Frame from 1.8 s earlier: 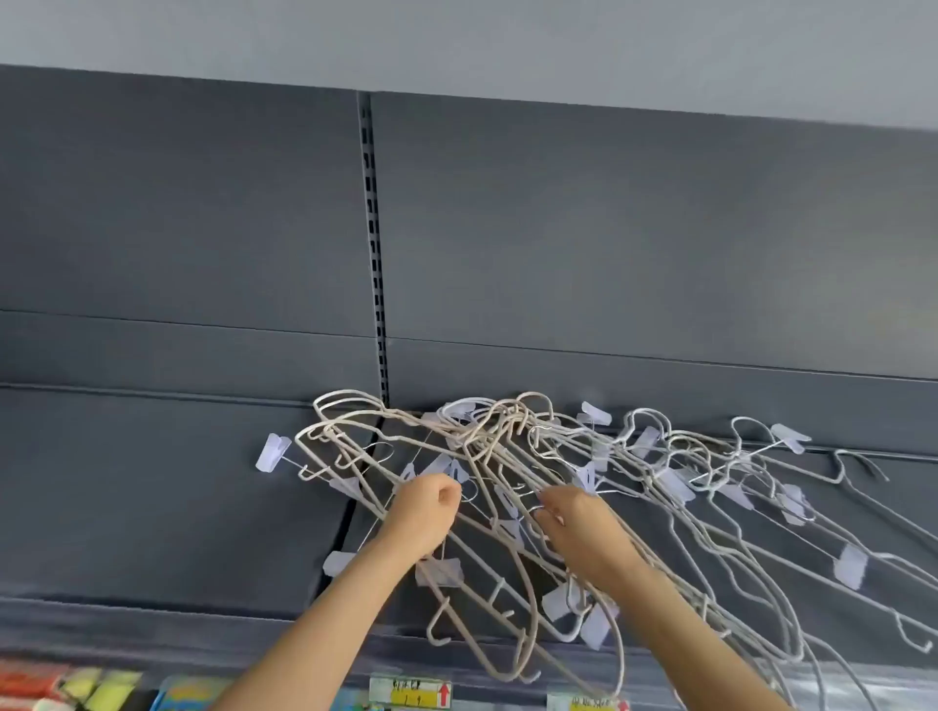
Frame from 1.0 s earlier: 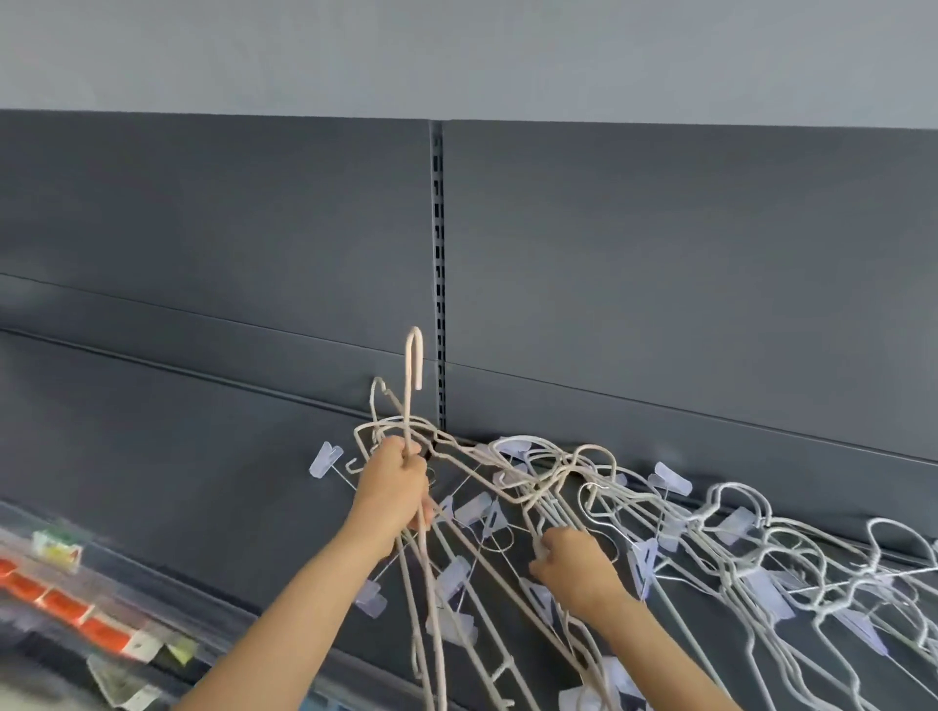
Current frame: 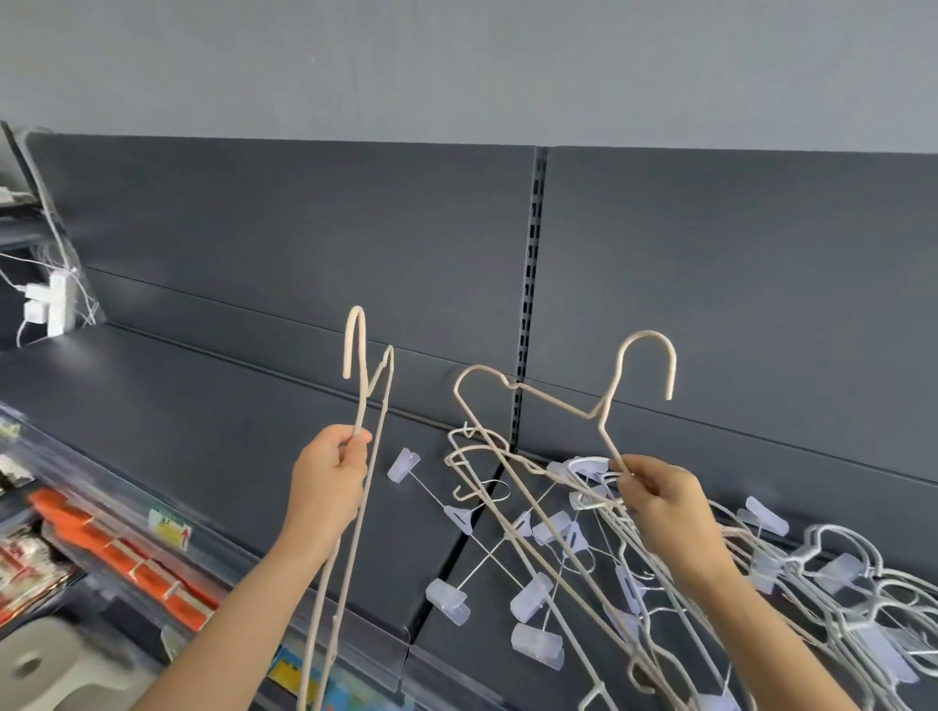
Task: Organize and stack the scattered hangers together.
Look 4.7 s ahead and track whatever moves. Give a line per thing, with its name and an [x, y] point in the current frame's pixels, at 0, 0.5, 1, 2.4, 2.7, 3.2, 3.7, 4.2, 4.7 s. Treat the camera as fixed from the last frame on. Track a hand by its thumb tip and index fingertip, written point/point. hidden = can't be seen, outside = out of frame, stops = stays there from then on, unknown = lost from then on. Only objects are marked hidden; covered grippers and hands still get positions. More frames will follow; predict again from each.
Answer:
beige plastic hanger: [349, 513] [291, 521] [274, 513] [294, 461] stops
beige plastic hanger: [579, 513] [449, 506] [353, 513] [296, 457] stops
beige plastic hanger: hidden [605, 561] [605, 561] [605, 561] [605, 561] [605, 561] [605, 561] [606, 535] [552, 516]
left hand: [355, 434]/[373, 441] [296, 450]/[308, 460] [297, 447]/[305, 461] [350, 427]/[335, 426] [394, 457]/[394, 448] [486, 508]/[486, 491] [586, 540]/[585, 540] [575, 520]/[578, 538] [627, 510]/[636, 531]
right hand: [622, 472]/[599, 467] [469, 470]/[448, 460] [382, 472]/[369, 462] [441, 478]/[435, 488] [473, 493]/[459, 506] [568, 545]/[580, 523] [732, 622]/[742, 641] [743, 585]/[729, 602] [690, 586]/[670, 614]

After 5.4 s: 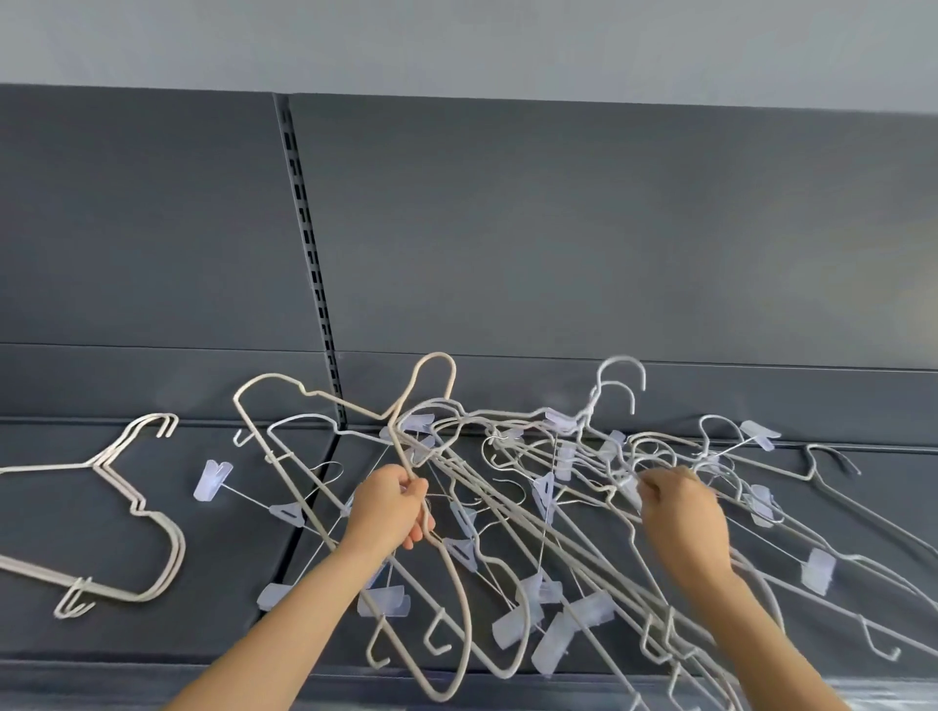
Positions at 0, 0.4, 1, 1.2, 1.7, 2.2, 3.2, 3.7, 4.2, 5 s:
beige plastic hanger: [366, 491] [360, 477] [175, 505] [88, 544] outside outside [129, 531] [109, 523] [134, 501] [134, 501]
white plastic hanger: [579, 513] [569, 464] [457, 471] [358, 477] [62, 514] [58, 513] [320, 428] [272, 430] [64, 472] outside
left hand: [417, 479]/[424, 499] [406, 464]/[411, 482] [235, 481]/[241, 505] [115, 503]/[114, 537] outside outside [132, 478]/[125, 492] [70, 469]/[89, 475] outside outside
right hand: [655, 485]/[650, 507] [643, 456]/[633, 469] [525, 455]/[517, 467] [426, 450]/[419, 471] [150, 477]/[127, 497] [138, 484]/[127, 497] [371, 430]/[365, 425] [326, 419]/[321, 425] [144, 434]/[138, 453] outside

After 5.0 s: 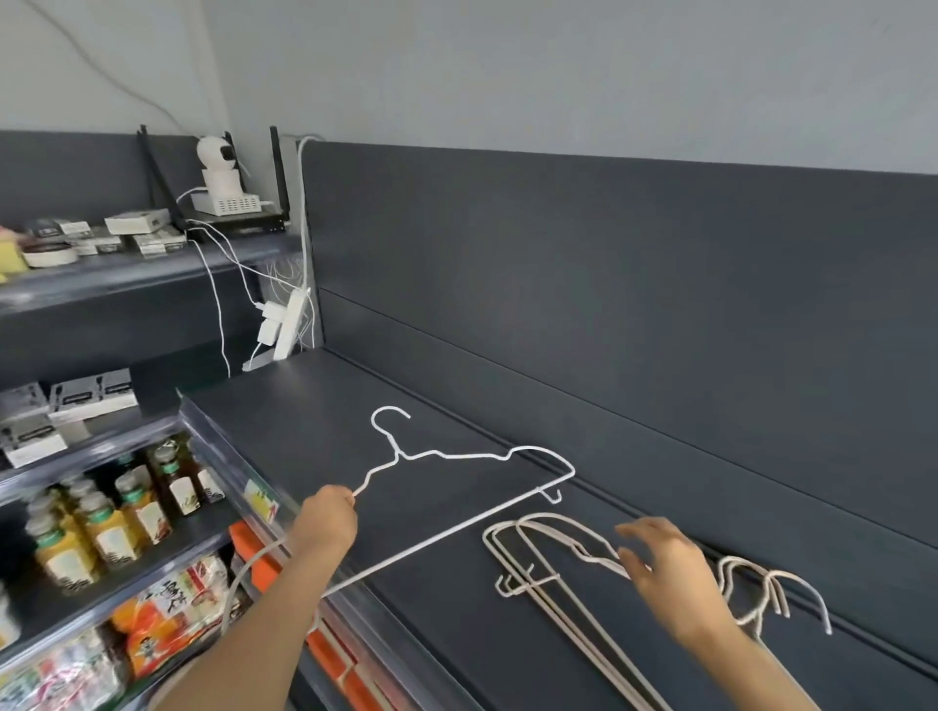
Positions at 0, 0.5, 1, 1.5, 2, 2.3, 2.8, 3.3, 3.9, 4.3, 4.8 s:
beige plastic hanger: [667, 638] [667, 638] [668, 661] [671, 680] [720, 689] [648, 673] [630, 663] outside outside stops
beige plastic hanger: [670, 633] [670, 633] [672, 657] [675, 676] [724, 685] [652, 669] [633, 658] outside outside stops
beige plastic hanger: [686, 630] [681, 644] [684, 658] [689, 680] [733, 690] [657, 671] [635, 659] [700, 707] outside stops
left hand: [335, 509]/[351, 516] [387, 502]/[376, 499] [540, 531]/[544, 522] [603, 571]/[616, 533] [653, 576]/[636, 566] [540, 608]/[523, 628] [554, 630]/[542, 641] [628, 696]/[592, 666] outside outside unknown
right hand: [623, 549]/[615, 532] [607, 562]/[599, 543] [706, 607]/[703, 590] outside/[787, 710] [841, 671]/[847, 687] [699, 597]/[680, 594] [762, 661]/[740, 613] outside outside outside unknown

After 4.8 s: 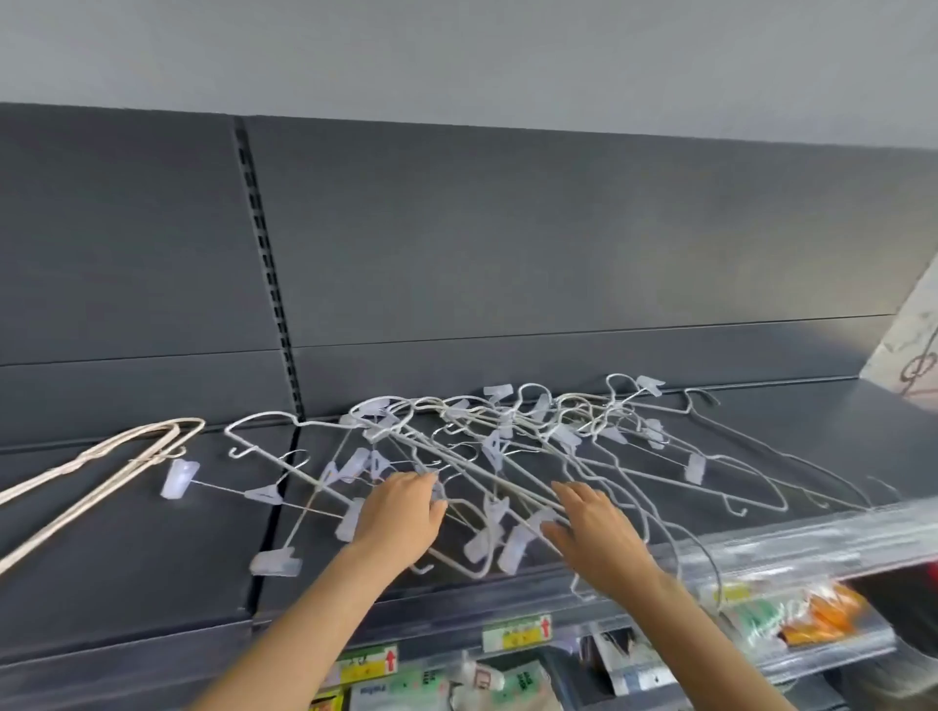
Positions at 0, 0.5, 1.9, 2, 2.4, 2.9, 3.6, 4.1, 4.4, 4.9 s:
white plastic hanger: hidden [535, 489] [526, 436] [526, 432] [529, 412] [534, 397] [599, 370] [610, 374] [576, 355] [508, 367]
white plastic hanger: hidden [556, 495] [564, 448] [565, 446] [570, 438] [576, 432] [636, 418] [643, 423] [612, 407] [583, 414]
wire hanger with translucent clips: hidden [455, 461] [497, 431] [498, 429] [491, 431] [437, 408] [463, 436] [496, 429] hidden hidden
left hand: [441, 487]/[434, 471] [514, 477]/[504, 462] [459, 409]/[461, 406] [467, 409]/[468, 407] [499, 459]/[494, 476] [421, 432]/[425, 447] [454, 462]/[449, 469] [482, 415]/[484, 433] [587, 372]/[586, 374] [550, 347]/[549, 359]
right hand: [538, 515]/[549, 471] [632, 506]/[633, 479] [584, 422]/[581, 423] [582, 420]/[581, 421] [584, 411]/[583, 417] [601, 401]/[604, 420] [668, 388]/[669, 407] [680, 395]/[674, 405] [639, 383]/[636, 392] [598, 375]/[591, 381]

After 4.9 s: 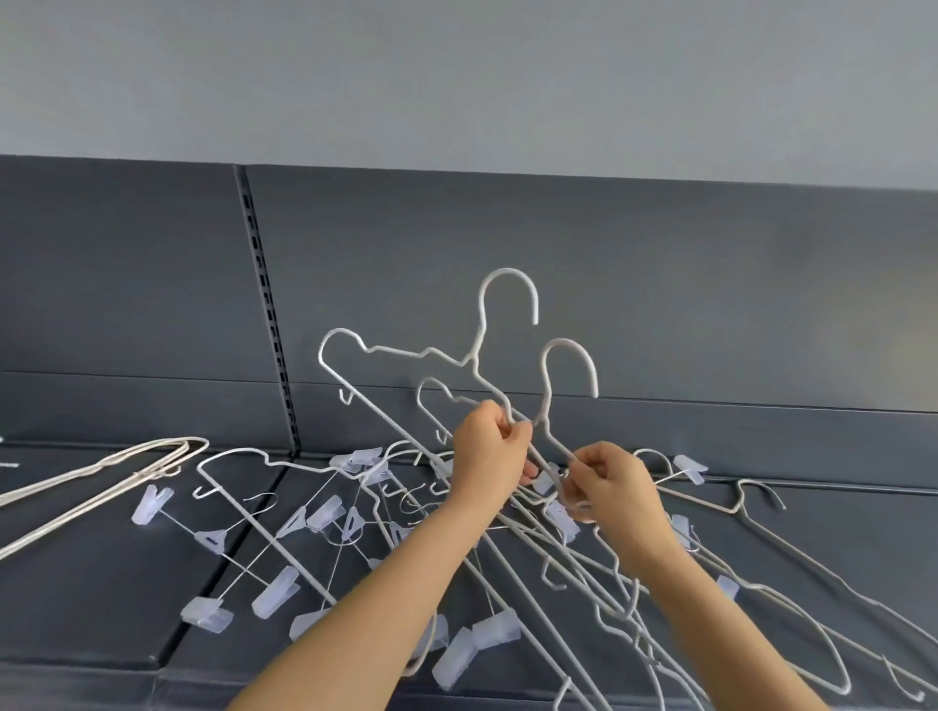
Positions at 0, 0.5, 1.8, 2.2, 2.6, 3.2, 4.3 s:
white plastic hanger: [462, 440] [271, 533] outside outside outside outside outside
white plastic hanger: [535, 513] [482, 485] outside outside outside outside outside
left hand: [519, 421]/[513, 436] [307, 437]/[313, 434] outside outside outside outside outside
right hand: [576, 462]/[565, 469] [522, 425]/[511, 437] outside outside outside outside outside/[13, 440]

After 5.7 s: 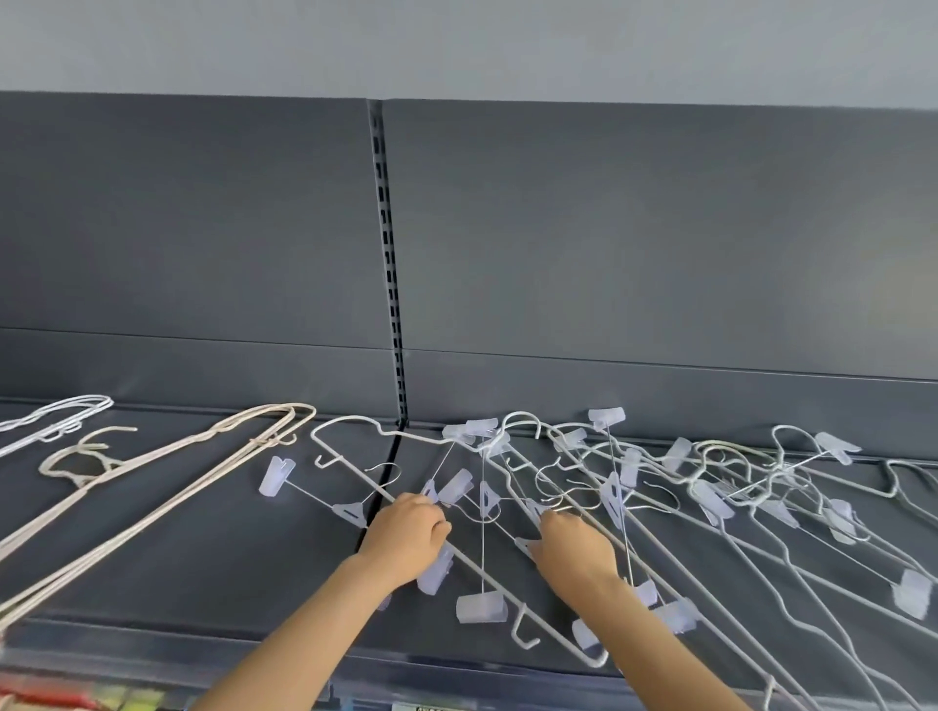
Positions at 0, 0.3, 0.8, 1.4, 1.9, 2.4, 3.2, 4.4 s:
white plastic hanger: [469, 506] [476, 503] [499, 454] [304, 469] [1, 473] outside outside outside
left hand: [438, 513]/[432, 534] [420, 480]/[423, 502] [446, 471]/[435, 379] [252, 539]/[224, 430] outside outside outside [466, 489]/[460, 473]
right hand: [544, 539]/[547, 534] [583, 519]/[566, 515] [618, 483]/[607, 489] [445, 438]/[437, 419] [261, 463]/[270, 422] [114, 475]/[134, 437] [134, 460]/[148, 428] [555, 502]/[562, 466]

